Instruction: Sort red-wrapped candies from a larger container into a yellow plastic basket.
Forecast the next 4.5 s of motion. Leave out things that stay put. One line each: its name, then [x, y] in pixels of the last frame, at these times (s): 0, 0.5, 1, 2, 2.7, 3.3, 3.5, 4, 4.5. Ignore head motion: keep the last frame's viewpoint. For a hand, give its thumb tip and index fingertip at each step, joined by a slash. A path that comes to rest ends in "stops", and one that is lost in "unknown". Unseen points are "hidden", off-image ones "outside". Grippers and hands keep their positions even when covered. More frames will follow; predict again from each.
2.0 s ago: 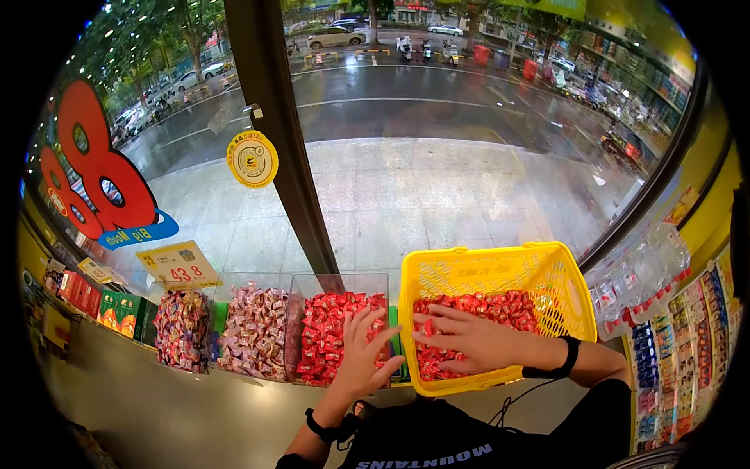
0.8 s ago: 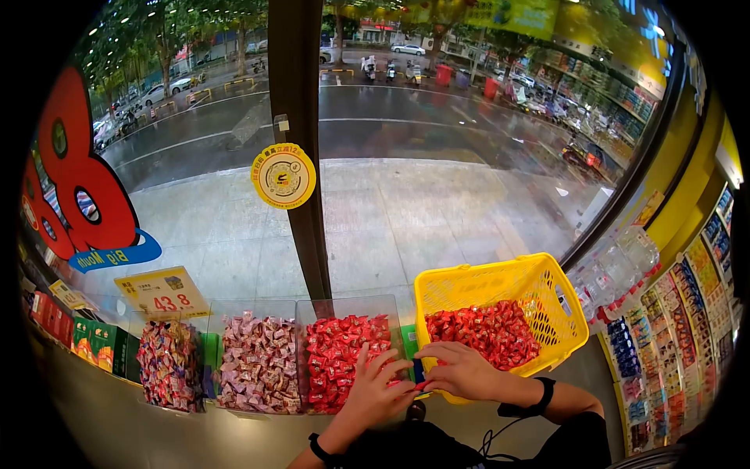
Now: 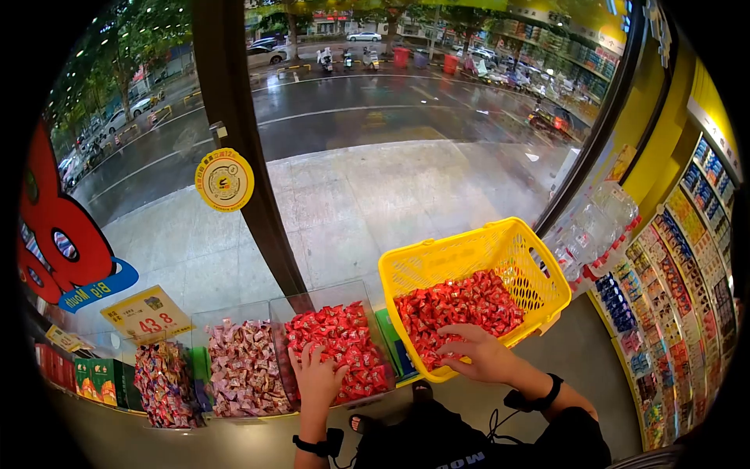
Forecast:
red-wrapped candy: hidden hidden hidden [508, 303] [443, 326] hidden hidden hidden hidden
left hand: [344, 367]/[332, 365] [481, 282]/[480, 264] [482, 291]/[480, 284] [512, 317]/[500, 307] [433, 335]/[430, 328] [347, 360]/[334, 356] [347, 360]/[336, 357] [357, 357]/[347, 348] [411, 347]/[408, 330]
right hand: [445, 364]/[442, 354] [526, 310]/[527, 299] [532, 300]/[532, 289] [518, 309]/[519, 300] [468, 330]/[467, 318] [445, 324]/[428, 317] [445, 319]/[430, 315] [447, 320]/[436, 314] [451, 342]/[434, 332]

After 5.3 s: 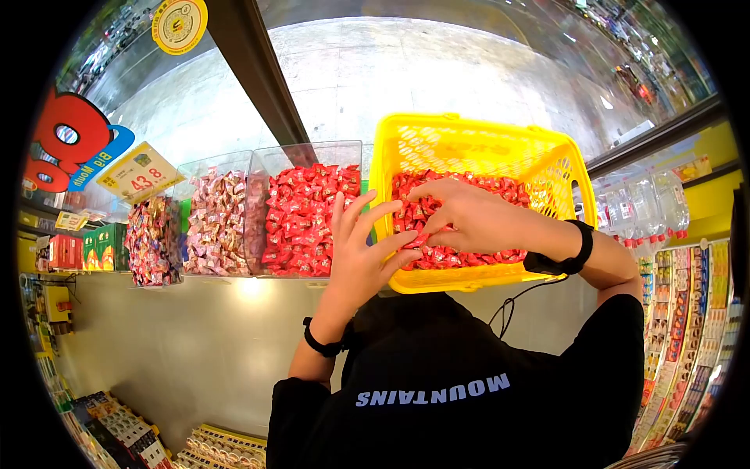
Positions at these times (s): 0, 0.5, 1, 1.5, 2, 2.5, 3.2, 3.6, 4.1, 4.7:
red-wrapped candy: hidden hidden hidden hidden hidden hidden hidden [536, 249] [378, 270] [298, 233]
left hand: [413, 256]/[412, 231] [325, 236]/[325, 226] [360, 247]/[352, 220] [367, 247]/[358, 241] [344, 217]/[343, 203] [538, 192]/[548, 181] [482, 223]/[480, 216] [528, 248]/[540, 237] [359, 274]/[368, 261] [294, 229]/[286, 221]
right hand: [431, 244]/[425, 236] [440, 246]/[438, 235] [438, 239]/[435, 228] [468, 274]/[458, 251] [512, 259]/[513, 245] [545, 248]/[550, 231] [544, 252]/[548, 236] [526, 251]/[532, 227] [380, 280]/[382, 260] [344, 263]/[341, 238]

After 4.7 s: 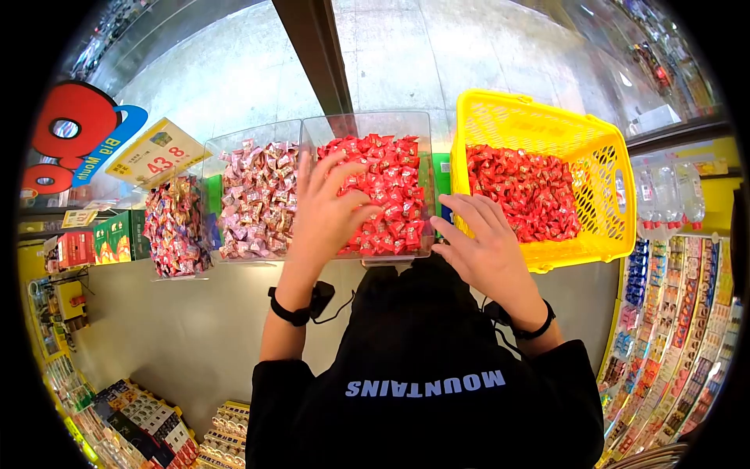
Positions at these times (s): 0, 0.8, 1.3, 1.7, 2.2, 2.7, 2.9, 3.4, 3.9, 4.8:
left hand: [373, 210]/[364, 202] [385, 213]/[375, 193] [377, 216]/[375, 209] [413, 208]/[409, 196] [471, 234]/[474, 224] [480, 244]/[487, 225] [406, 181]/[399, 167] [324, 133]/[320, 117] [387, 214]/[383, 199] [385, 203]/[384, 185]
right hand: [440, 249]/[439, 224] [550, 216]/[545, 197] [497, 191]/[483, 180] [522, 199]/[505, 183] [509, 246]/[506, 224] [499, 239]/[499, 227] [500, 238]/[498, 220] [518, 248]/[514, 234] [524, 219]/[514, 203] [504, 188]/[489, 178]

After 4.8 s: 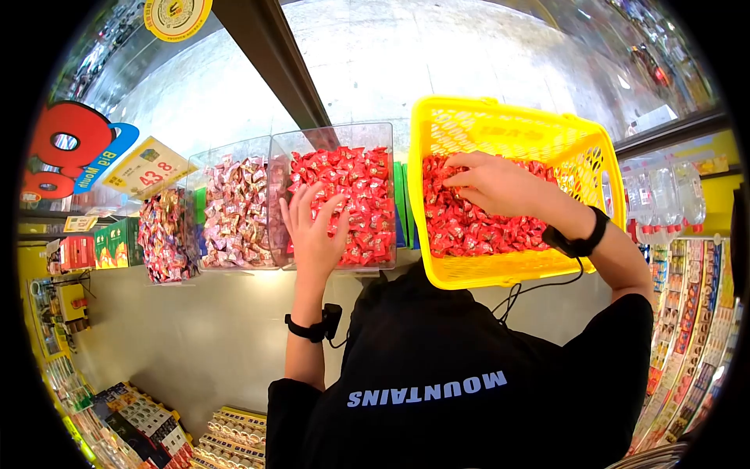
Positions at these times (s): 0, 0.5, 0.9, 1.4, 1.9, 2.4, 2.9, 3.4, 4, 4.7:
red-wrapped candy: hidden [427, 241] [390, 253] hidden hidden hidden hidden hidden hidden hidden
left hand: [344, 215]/[341, 198] [416, 247]/[416, 232] [384, 251]/[378, 244] [383, 252]/[380, 243] [387, 254]/[382, 240] [369, 233]/[366, 224] [412, 247]/[402, 212] [356, 244]/[352, 233] [374, 243]/[367, 232] [368, 231]/[365, 223]
right hand: [464, 197]/[448, 187] [444, 270]/[427, 251] [466, 247]/[457, 228] [478, 213]/[470, 201] [468, 243]/[457, 239] [476, 227]/[467, 223] [457, 233]/[454, 217] [467, 252]/[463, 235] [482, 222]/[460, 209] [467, 206]/[469, 200]

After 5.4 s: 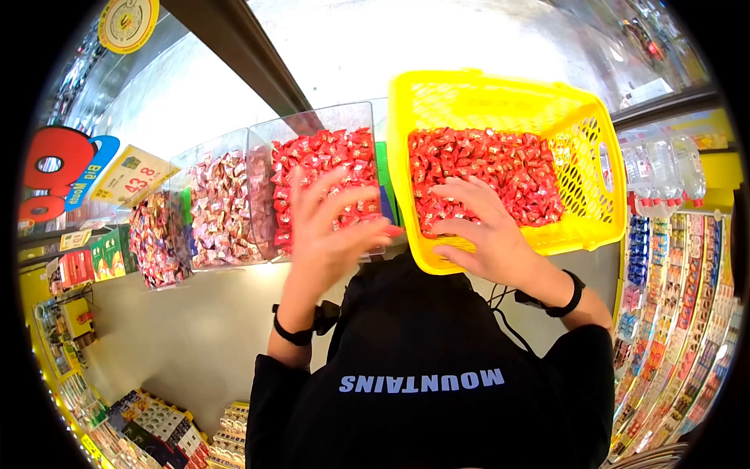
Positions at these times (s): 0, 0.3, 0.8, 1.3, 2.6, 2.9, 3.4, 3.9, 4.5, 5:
red-wrapped candy: [394, 231] [320, 241] hidden hidden hidden hidden hidden hidden hidden hidden
red-wrapped candy: hidden hidden hidden hidden hidden hidden [503, 202] [407, 237] hidden hidden
left hand: [380, 238]/[381, 222] [315, 246]/[310, 236] [331, 251]/[331, 245] [386, 196]/[401, 172] [517, 184]/[520, 174] [497, 185]/[496, 181] [496, 207]/[497, 198] [399, 247]/[407, 229] [321, 255]/[319, 243] [342, 221]/[342, 197]
right hand: [442, 247]/[444, 232] [447, 235]/[446, 222] [451, 233]/[450, 222] [534, 215]/[539, 205] [563, 214]/[567, 202] [545, 215]/[553, 199] [493, 221]/[502, 201] [418, 246]/[418, 234] [415, 247]/[412, 227] [494, 242]/[488, 217]

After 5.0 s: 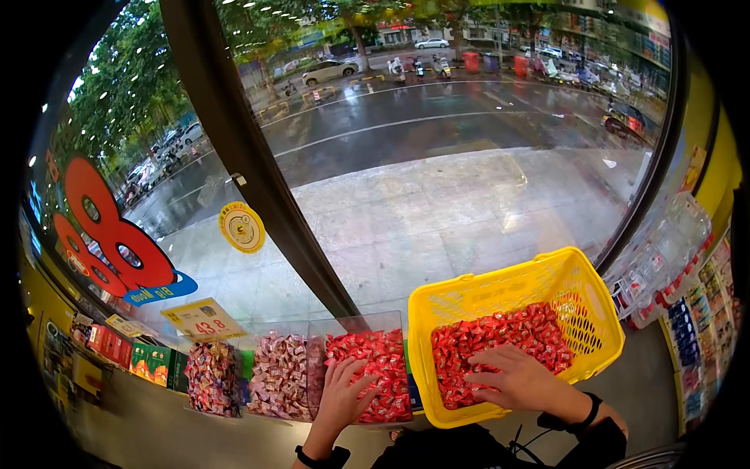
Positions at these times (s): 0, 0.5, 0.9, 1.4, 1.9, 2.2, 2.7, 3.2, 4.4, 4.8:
red-wrapped candy: hidden hidden hidden hidden [455, 392] [452, 394] [439, 398] [381, 391] hidden hidden
left hand: [377, 394]/[378, 378] [430, 386]/[429, 366] [431, 386]/[429, 366] [441, 388]/[440, 367] [458, 396]/[453, 382] [446, 401]/[443, 388] [435, 406]/[434, 393] [381, 398]/[377, 390] [402, 397]/[399, 385] [402, 397]/[399, 386]
right hand: [479, 396]/[471, 380] [487, 352]/[481, 336] [487, 343]/[487, 338] [476, 370]/[478, 365] [463, 397]/[461, 387] [457, 399]/[459, 386] [450, 404]/[448, 396] [451, 395]/[447, 385] [481, 363]/[473, 347] [479, 356]/[484, 352]

